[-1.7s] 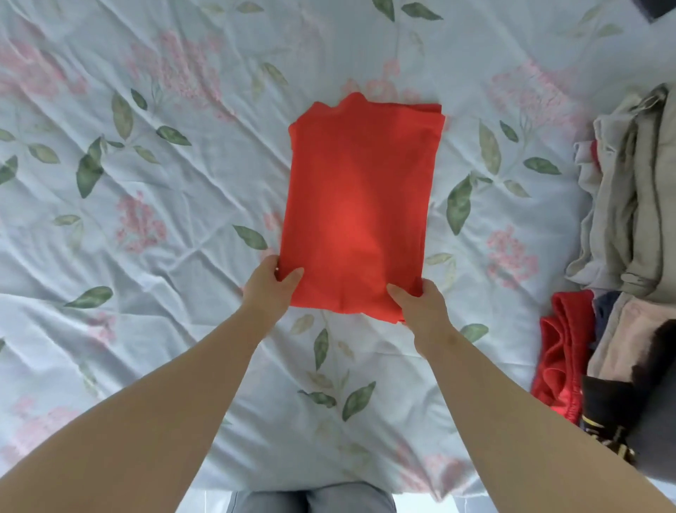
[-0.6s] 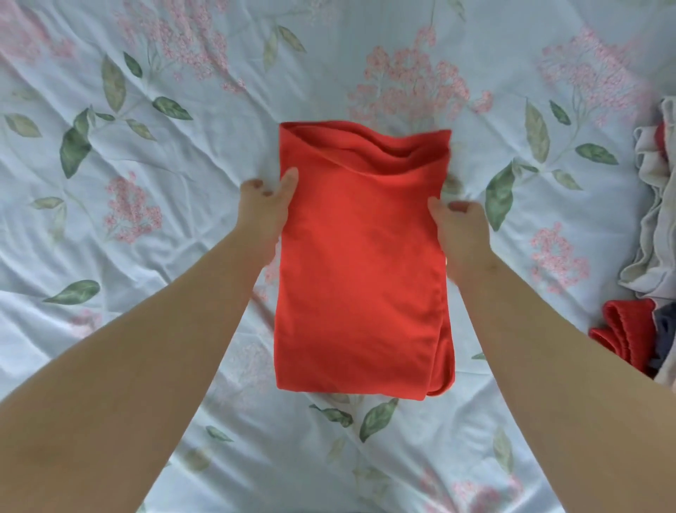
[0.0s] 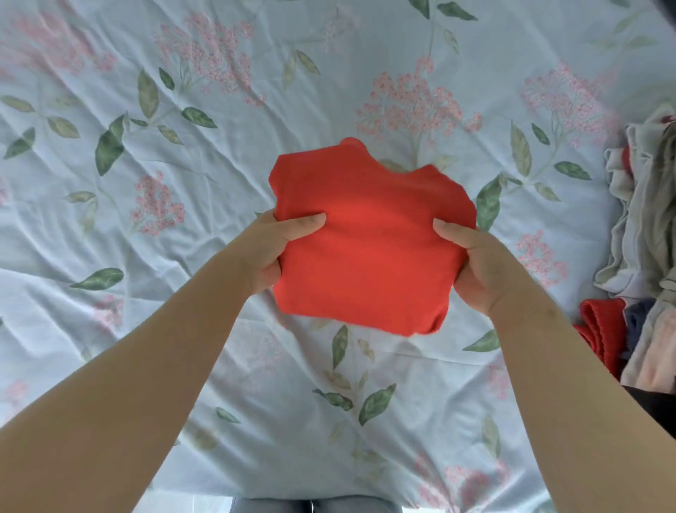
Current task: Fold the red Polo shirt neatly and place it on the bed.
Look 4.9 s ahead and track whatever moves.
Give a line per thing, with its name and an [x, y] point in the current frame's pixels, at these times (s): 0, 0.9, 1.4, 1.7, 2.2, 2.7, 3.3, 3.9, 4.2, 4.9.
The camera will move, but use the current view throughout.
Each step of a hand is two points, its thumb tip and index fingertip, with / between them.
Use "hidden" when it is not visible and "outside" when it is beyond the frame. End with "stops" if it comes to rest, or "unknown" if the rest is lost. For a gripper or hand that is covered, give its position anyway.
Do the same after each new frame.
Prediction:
red polo shirt: [370, 243] [343, 355] [334, 344] [332, 339] [362, 356] outside outside outside outside outside
stack of multicolored folded clothes: [634, 354] [634, 354] [634, 354] [634, 354] [634, 354] [634, 354] [634, 354] [634, 354] [634, 354] outside
left hand: [331, 216]/[329, 207] [292, 320]/[283, 315] [318, 330]/[311, 300] [316, 325]/[305, 291] [326, 329]/[307, 319] outside outside outside outside outside
right hand: [428, 223]/[422, 211] [396, 333]/[401, 335] [342, 337]/[356, 304] [342, 333]/[359, 299] [413, 357]/[429, 356] outside outside outside outside outside

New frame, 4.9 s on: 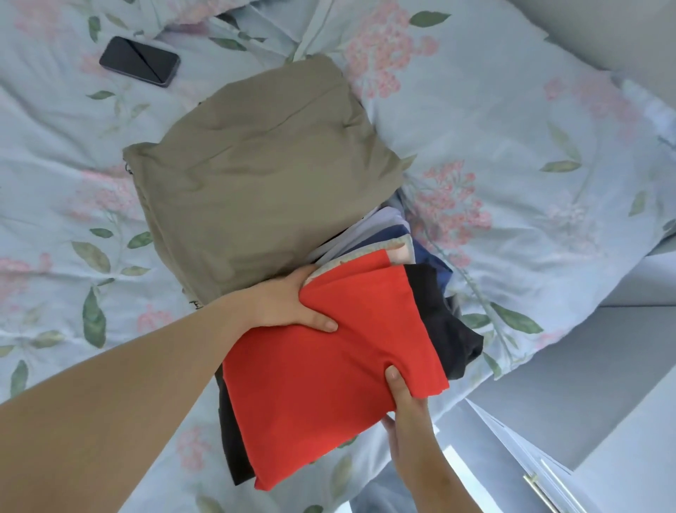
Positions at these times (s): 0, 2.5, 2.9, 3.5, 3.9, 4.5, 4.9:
red polo shirt: [327, 365] hidden [381, 452] [365, 449] [371, 441] outside outside
stack of multicolored folded clothes: [343, 354] hidden [350, 418] [355, 426] [361, 426] [292, 505] outside

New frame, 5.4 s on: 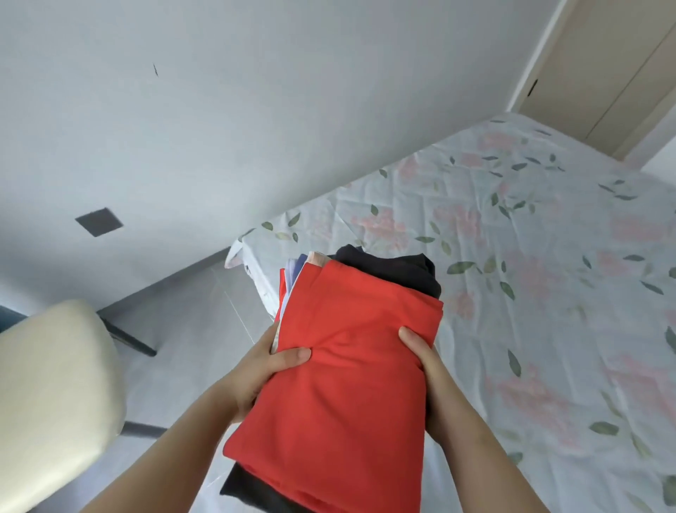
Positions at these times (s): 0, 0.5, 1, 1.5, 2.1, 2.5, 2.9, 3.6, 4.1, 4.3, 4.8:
red polo shirt: [343, 386] [273, 236] [220, 154] [283, 116] [379, 105] [431, 109] [484, 118] [496, 152] [503, 140] [498, 152] [497, 159]
stack of multicolored folded clothes: [340, 376] [292, 276] [257, 216] [308, 187] [385, 184] [422, 184] [458, 185] [466, 208] [479, 202] [476, 210] [472, 213]
left hand: [314, 357]/[308, 318] [234, 196]/[241, 197] [187, 105]/[205, 118] [271, 68]/[285, 80] [384, 63]/[399, 78] [446, 69]/[458, 84] [506, 81]/[517, 100] [524, 131]/[533, 152] [507, 117]/[510, 111] [499, 126]/[490, 128] [502, 127]/[495, 142]
right hand: [397, 329]/[388, 321] [295, 176]/[299, 193] [236, 109]/[248, 130] [304, 80]/[312, 105] [398, 77]/[396, 90] [456, 87]/[453, 104] [507, 100]/[501, 125] [515, 146]/[509, 164] [524, 134]/[544, 153] [521, 136]/[540, 166] [531, 152]/[534, 169]

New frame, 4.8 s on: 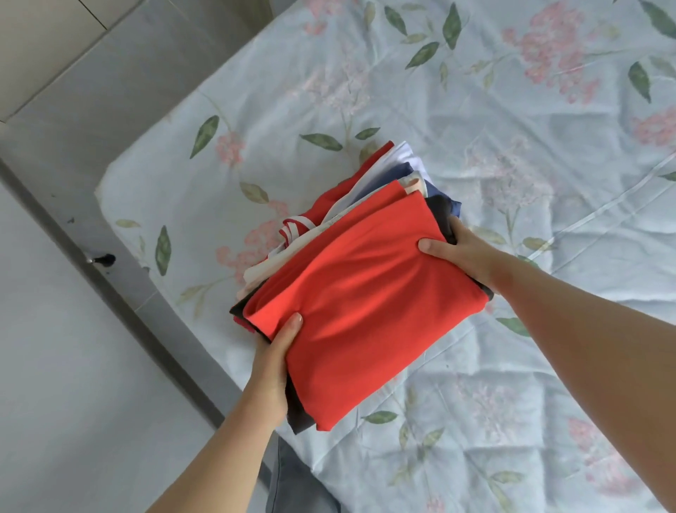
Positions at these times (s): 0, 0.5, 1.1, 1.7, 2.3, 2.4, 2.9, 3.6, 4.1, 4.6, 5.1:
red polo shirt: [361, 301] [360, 267] [357, 269] [415, 306] stops
stack of multicolored folded clothes: [354, 283] [369, 270] [363, 273] [396, 301] stops
left hand: [302, 317]/[291, 298] [328, 214]/[328, 194] [350, 200]/[344, 133] outside outside outside outside unknown
right hand: [412, 242]/[420, 222] [434, 308]/[452, 299] [409, 322]/[452, 331] outside outside outside outside outside outside outside outside

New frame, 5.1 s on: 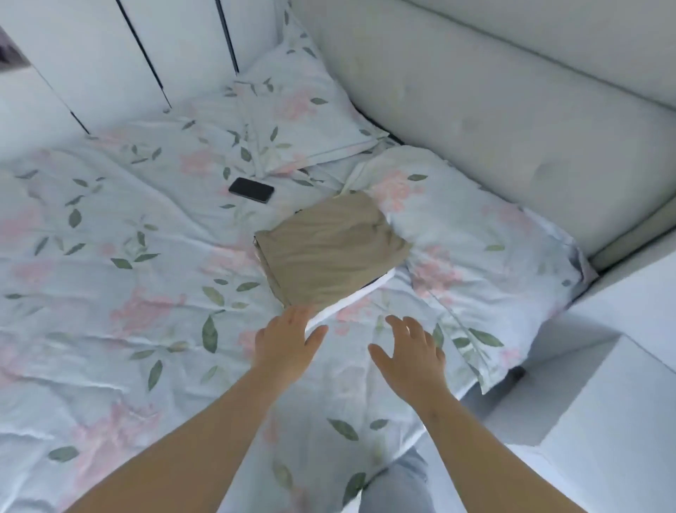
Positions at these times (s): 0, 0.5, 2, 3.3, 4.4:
khaki-topped stack of folded trousers: [330, 252] [332, 252] [198, 417] hidden outside
left hand: [320, 322]/[309, 302] [304, 258]/[268, 262] [112, 450]/[118, 438] unknown
right hand: [372, 340]/[387, 312] [367, 237]/[388, 225] [227, 357]/[239, 359] unknown

